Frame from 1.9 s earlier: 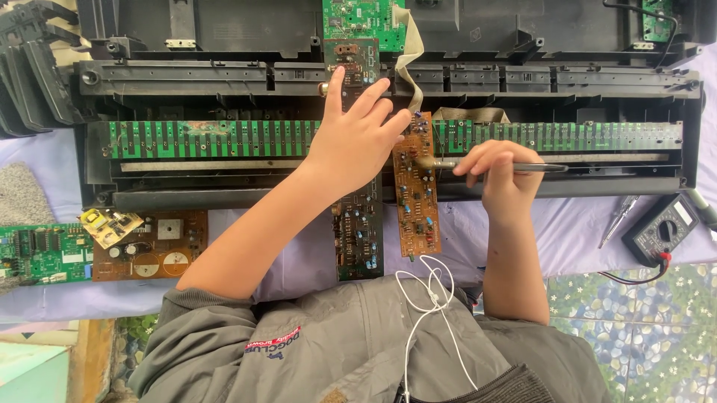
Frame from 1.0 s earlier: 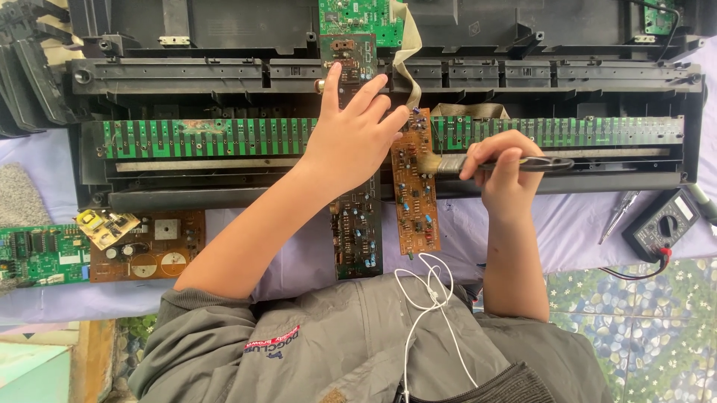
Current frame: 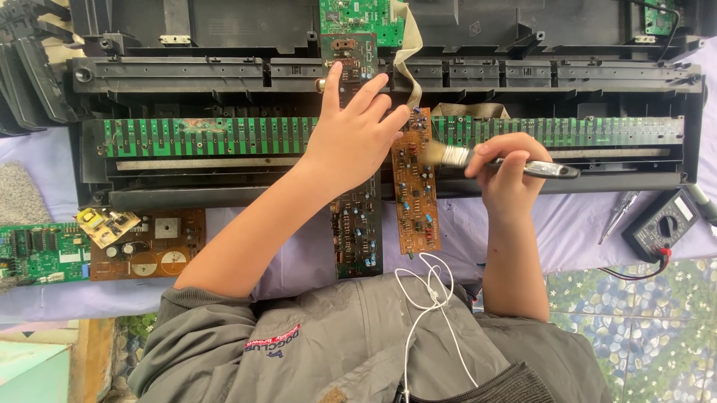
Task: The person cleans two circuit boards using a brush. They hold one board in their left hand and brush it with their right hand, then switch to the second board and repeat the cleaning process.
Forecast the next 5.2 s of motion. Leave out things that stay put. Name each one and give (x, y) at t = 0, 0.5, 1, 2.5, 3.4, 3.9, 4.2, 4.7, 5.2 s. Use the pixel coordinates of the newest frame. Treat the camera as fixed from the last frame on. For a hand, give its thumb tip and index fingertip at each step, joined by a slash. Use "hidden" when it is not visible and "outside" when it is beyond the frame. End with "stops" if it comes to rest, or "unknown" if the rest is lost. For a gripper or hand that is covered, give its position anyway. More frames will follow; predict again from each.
paintbrush with black and grey handle: (499, 162) (474, 177) (491, 175) (487, 152) (486, 156) (488, 163) (491, 161) (488, 170) (478, 181)
right hand: (522, 152)/(481, 156) (475, 163)/(447, 167) (505, 168)/(482, 156) (494, 144)/(485, 131) (494, 159)/(462, 156) (495, 161)/(461, 172) (505, 159)/(464, 169) (497, 164)/(467, 185) (483, 181)/(461, 196)

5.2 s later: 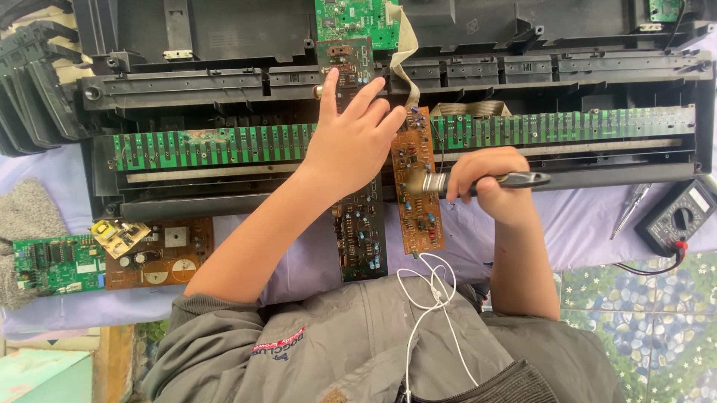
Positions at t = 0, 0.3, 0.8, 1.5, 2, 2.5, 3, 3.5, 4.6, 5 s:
paintbrush with black and grey handle: (477, 181) (476, 182) (487, 189) (488, 143) (476, 148) (488, 146) (459, 121) (463, 118) (465, 81) (469, 82)
right hand: (481, 181)/(462, 197) (480, 169)/(456, 189) (493, 173)/(467, 189) (498, 125)/(501, 116) (473, 138)/(480, 122) (501, 127)/(486, 126) (450, 109)/(422, 130) (450, 110)/(436, 102) (462, 32)/(460, 45) (473, 24)/(465, 38)

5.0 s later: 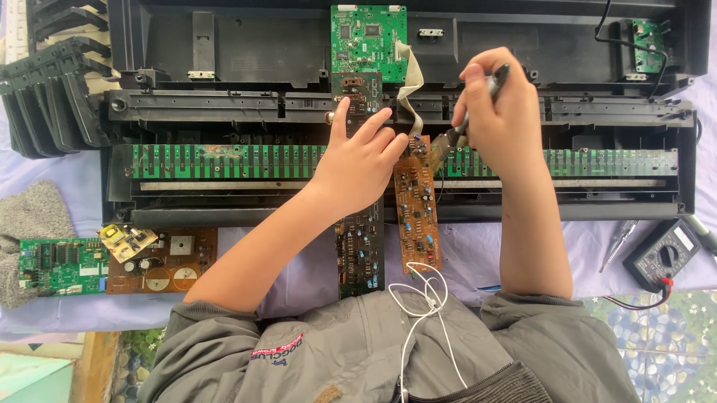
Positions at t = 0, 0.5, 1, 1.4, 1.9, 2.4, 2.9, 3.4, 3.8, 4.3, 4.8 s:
paintbrush with black and grey handle: (467, 118) (447, 128) (442, 127) (451, 126) (449, 153) (462, 148) (436, 199) (431, 218) (431, 246) (442, 264) (468, 291)
right hand: (472, 69)/(465, 79) (449, 76)/(442, 90) (440, 91)/(431, 98) (450, 99)/(434, 102) (435, 156)/(420, 160) (451, 155)/(441, 158) (437, 224)/(417, 226) (421, 239)/(416, 240) (426, 269)/(420, 273) (442, 293)/(429, 293) (480, 320)/(458, 315)

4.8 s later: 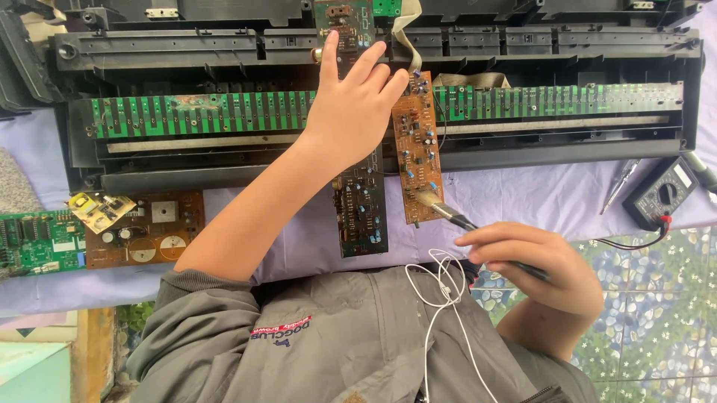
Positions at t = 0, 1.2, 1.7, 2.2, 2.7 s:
paintbrush with black and grey handle: (482, 235) (502, 235) (470, 232) (511, 244) (511, 248)
right hand: (495, 263)/(472, 260) (524, 254)/(496, 250) (476, 254)/(462, 254) (531, 257)/(509, 256) (535, 248)/(506, 254)

